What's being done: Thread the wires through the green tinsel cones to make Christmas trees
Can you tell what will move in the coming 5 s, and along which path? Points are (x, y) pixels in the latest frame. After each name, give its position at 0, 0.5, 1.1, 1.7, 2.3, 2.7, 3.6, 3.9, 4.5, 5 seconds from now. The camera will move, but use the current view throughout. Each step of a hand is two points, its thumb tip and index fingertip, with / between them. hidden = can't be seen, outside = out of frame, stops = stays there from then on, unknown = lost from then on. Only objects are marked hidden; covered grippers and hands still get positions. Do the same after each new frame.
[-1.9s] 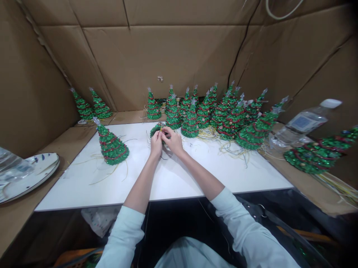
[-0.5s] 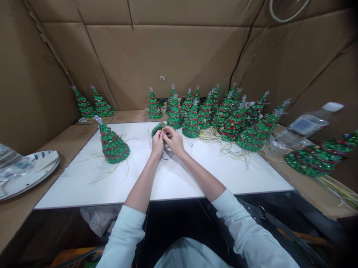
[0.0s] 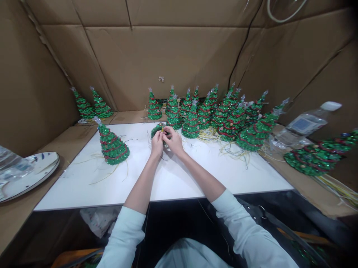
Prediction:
thin wire strands: (162, 131) (163, 131) (167, 132) (169, 135) (169, 135) (170, 134) (166, 131) stops
left hand: (163, 133)/(165, 133) (163, 132)/(165, 134) (166, 134)/(169, 137) (169, 137)/(172, 138) (169, 137)/(173, 138) (168, 136)/(172, 138) stops
right hand: (163, 135)/(162, 129) (164, 135)/(164, 129) (165, 135)/(168, 130) (167, 137)/(173, 133) (168, 137)/(172, 134) (167, 137)/(171, 134) (168, 136)/(165, 129) stops

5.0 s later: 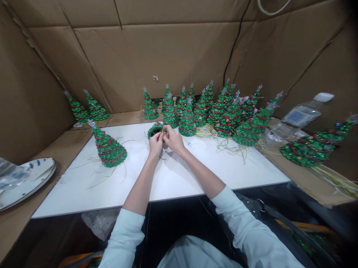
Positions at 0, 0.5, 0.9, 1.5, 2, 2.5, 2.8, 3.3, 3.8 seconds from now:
right hand: (165, 135)/(162, 129) (165, 135)/(162, 130) (165, 135)/(163, 127) (166, 135)/(164, 126) (166, 138)/(170, 132) (166, 137)/(170, 133) (165, 137)/(169, 133) (165, 134)/(165, 127) (163, 134)/(161, 129)

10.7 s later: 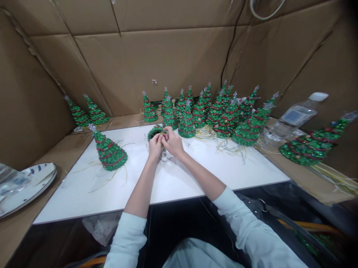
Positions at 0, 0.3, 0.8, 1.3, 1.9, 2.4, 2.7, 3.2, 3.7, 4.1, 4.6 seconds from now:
right hand: (163, 137)/(163, 130) (163, 137)/(161, 130) (163, 137)/(160, 134) (167, 135)/(165, 130) (164, 134)/(162, 137) (166, 137)/(161, 138) (165, 136)/(166, 137) (167, 135)/(166, 137) (165, 131)/(162, 132) (162, 136)/(158, 133) (160, 137)/(157, 132)

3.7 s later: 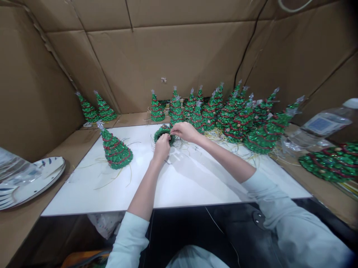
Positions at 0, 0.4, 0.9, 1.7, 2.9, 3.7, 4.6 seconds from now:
right hand: (173, 132)/(170, 132) (170, 137)/(166, 134) (168, 138)/(164, 132) (169, 139)/(166, 132) stops

